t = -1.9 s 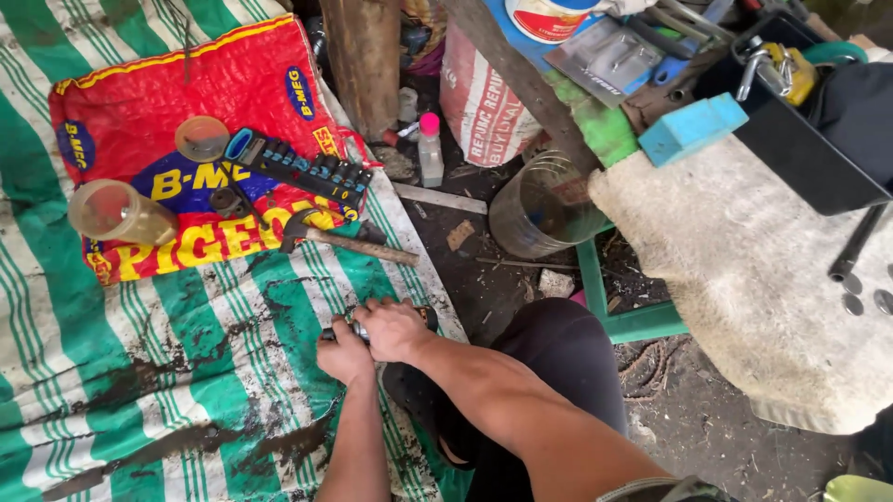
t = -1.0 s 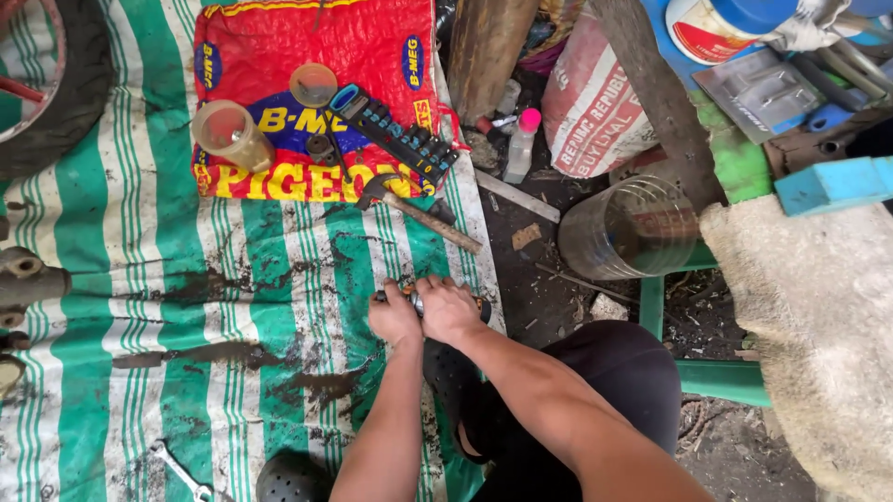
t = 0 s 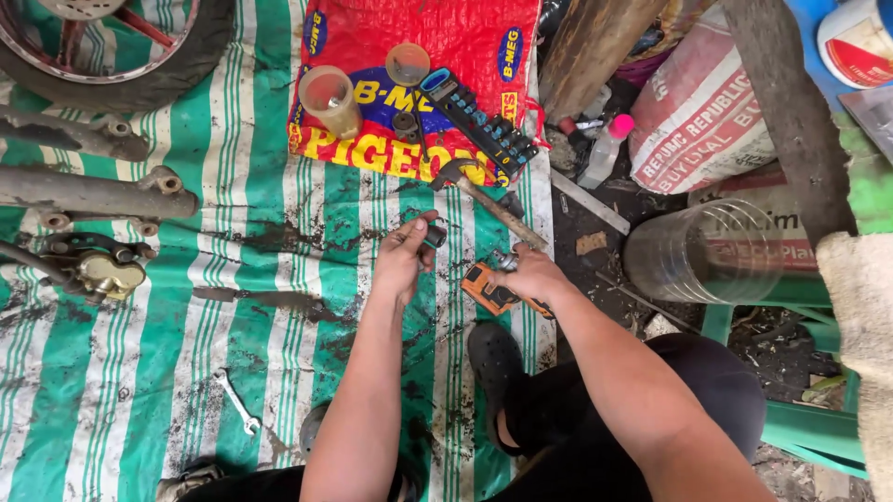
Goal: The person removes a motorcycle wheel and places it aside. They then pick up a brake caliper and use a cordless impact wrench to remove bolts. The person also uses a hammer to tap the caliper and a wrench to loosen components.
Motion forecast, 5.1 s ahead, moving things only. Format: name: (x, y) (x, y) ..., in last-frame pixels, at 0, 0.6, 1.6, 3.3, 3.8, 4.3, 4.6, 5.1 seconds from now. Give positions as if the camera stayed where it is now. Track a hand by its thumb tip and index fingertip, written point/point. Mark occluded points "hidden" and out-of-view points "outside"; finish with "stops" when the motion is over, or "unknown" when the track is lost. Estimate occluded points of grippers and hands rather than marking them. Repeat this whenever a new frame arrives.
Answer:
orange cordless impact wrench: (495, 287) (523, 273) (514, 283) stops
black impact socket: (433, 234) (440, 232) (373, 244) hidden hidden hidden hidden hidden
dirty rag: (188, 484) (188, 484) (188, 484) (198, 497) outside outside outside outside
black ratchet wrench: hidden hidden hidden outside outside outside outside (131, 496)
left hand: (424, 216)/(434, 210) (433, 218)/(437, 217) (389, 243)/(377, 252) outside outside outside outside outside
right hand: (492, 277)/(517, 249) (552, 287)/(538, 255) (464, 192)/(465, 181) (371, 257)/(350, 256) (291, 486)/(295, 478) outside/(290, 494) outside/(281, 495) (296, 437)/(280, 438)

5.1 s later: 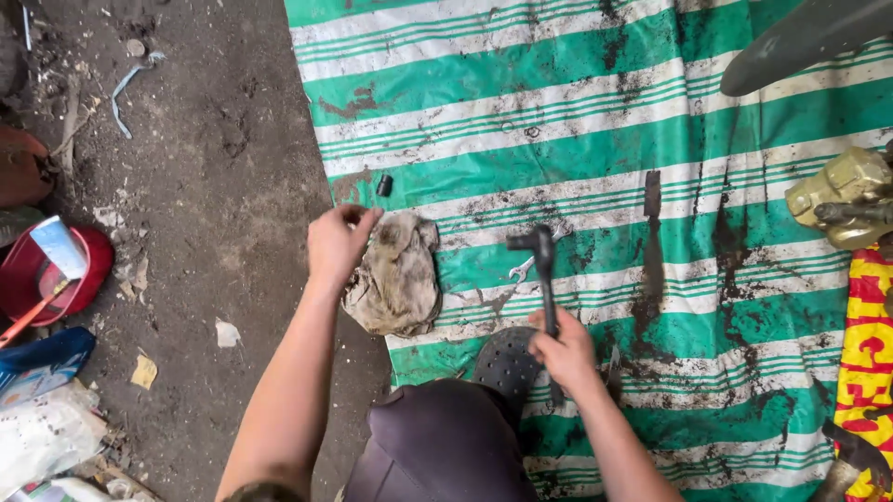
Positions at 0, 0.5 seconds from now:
black ratchet wrench: (547, 307) (620, 309)
small black socket: (384, 185) (405, 180)
left hand: (382, 212)/(369, 215) (411, 195)/(402, 192)
right hand: (534, 337)/(528, 318) (577, 340)/(587, 336)

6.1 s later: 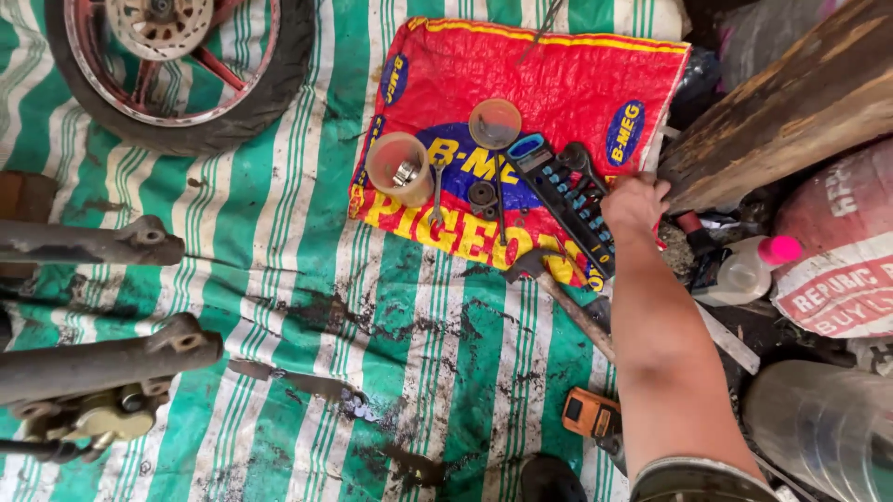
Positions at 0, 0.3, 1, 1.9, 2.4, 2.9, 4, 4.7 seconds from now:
orange cordless impact wrench: (594, 421) (594, 421) (594, 421) (654, 440) (680, 384) outside outside outside
black ratchet wrench: (597, 185) (594, 183) (606, 241) stops
right hand: (606, 193)/(617, 185) (594, 210)/(598, 195) outside (670, 473)/(663, 438) (635, 392)/(645, 401) outside outside outside

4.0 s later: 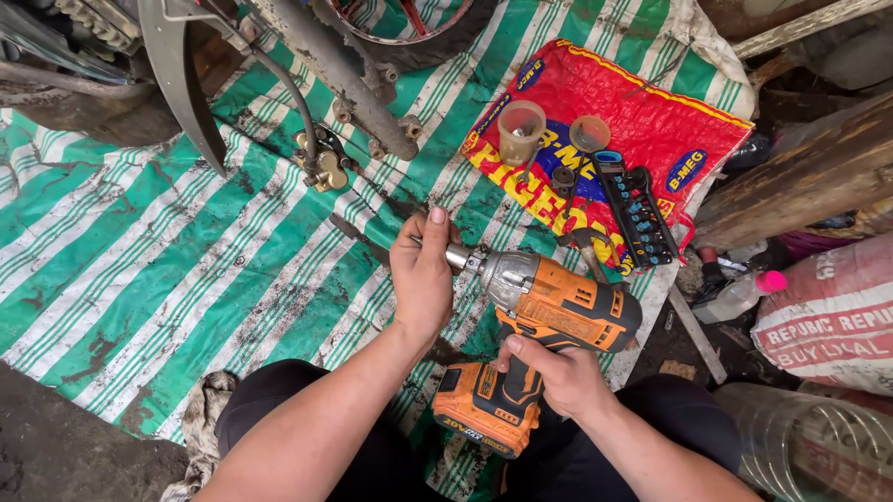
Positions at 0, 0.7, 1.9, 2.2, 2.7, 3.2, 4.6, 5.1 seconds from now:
orange cordless impact wrench: (541, 332) (557, 334) (550, 327) (555, 329) (566, 324) (572, 341) (541, 341) (603, 313)
silver socket with bit: (453, 255) (460, 256) (458, 247) (462, 253) (478, 252) (435, 263) (469, 285) (539, 232)
left hand: (435, 213)/(438, 245) (440, 217)/(441, 245) (421, 195)/(448, 222) (434, 203)/(448, 226) (478, 274)/(483, 238) (451, 239)/(429, 256) (468, 274)/(464, 267) (363, 173)/(294, 161)
right hand: (517, 344)/(514, 336) (521, 346)/(513, 348) (512, 338)/(509, 348) (511, 341)/(508, 342) (542, 343)/(537, 333) (538, 357)/(535, 356) (520, 354)/(509, 337) (594, 306)/(571, 281)

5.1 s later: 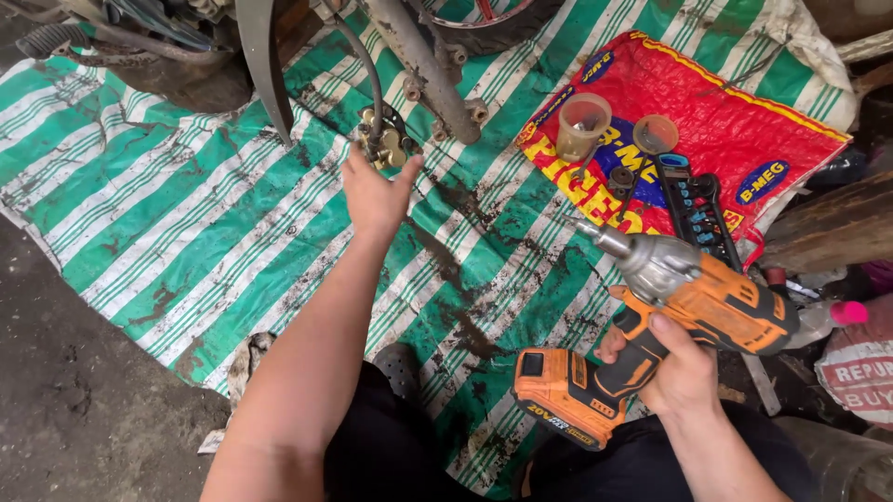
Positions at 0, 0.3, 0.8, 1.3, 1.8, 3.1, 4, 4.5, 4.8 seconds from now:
orange cordless impact wrench: (663, 328) (662, 326) (641, 302) (625, 313) (616, 315) (615, 311) (614, 309) (621, 303) (621, 290)
silver socket with bit: (603, 237) (618, 241) (582, 235) (561, 240) (549, 246) (554, 234) (549, 237) (549, 233) (556, 217)
gold brake caliper: (384, 142) (375, 130) (390, 150) (418, 197) (396, 174) (390, 139) (394, 132) (403, 131) (449, 194)
left hand: (424, 160)/(358, 143) (413, 140)/(340, 112) (383, 144)/(374, 134) (404, 162)/(415, 160) (401, 161)/(380, 148) (396, 134)/(357, 120) (361, 70)/(321, 58) (408, 128)/(389, 106) (428, 160)/(435, 164)
right hand: (655, 320)/(631, 291) (670, 321)/(616, 293) (637, 313)/(601, 296) (621, 318)/(586, 301) (598, 319)/(589, 302) (596, 307)/(594, 301) (590, 307)/(590, 305) (599, 306)/(598, 296) (599, 293)/(596, 281)

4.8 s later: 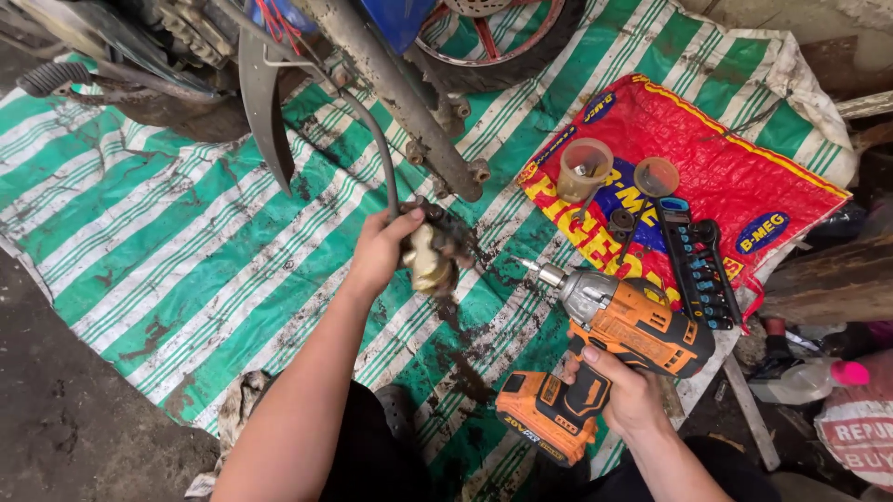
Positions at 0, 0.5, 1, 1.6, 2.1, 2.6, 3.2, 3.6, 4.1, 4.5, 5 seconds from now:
orange cordless impact wrench: (611, 351) (603, 395) (624, 444) (591, 431) (581, 419) (552, 431) (554, 430) (549, 436) (568, 427) (575, 425) (553, 414)
silver socket with bit: (544, 272) (512, 316) (493, 357) (481, 324) (480, 314) (440, 321) (435, 310) (427, 317) (444, 316) (470, 330) (465, 328)
gold brake caliper: (434, 251) (397, 272) (367, 262) (363, 250) (367, 233) (325, 257) (347, 255) (345, 262) (345, 265) (352, 266) (358, 260)
left hand: (413, 216)/(421, 217) (376, 208)/(441, 217) (338, 222)/(400, 195) (343, 269)/(382, 198) (341, 233)/(386, 172) (275, 249)/(330, 179) (295, 252)/(358, 182) (292, 258)/(360, 185) (293, 261)/(359, 191) (301, 262)/(367, 196) (305, 256)/(370, 194)
right hand: (589, 355)/(585, 340) (573, 413)/(554, 384) (583, 482)/(573, 444) (553, 447)/(536, 393) (529, 452)/(531, 431) (501, 439)/(492, 459) (497, 428)/(481, 440) (489, 436)/(475, 446) (514, 434)/(493, 424) (536, 447)/(499, 400) (536, 438)/(495, 407)

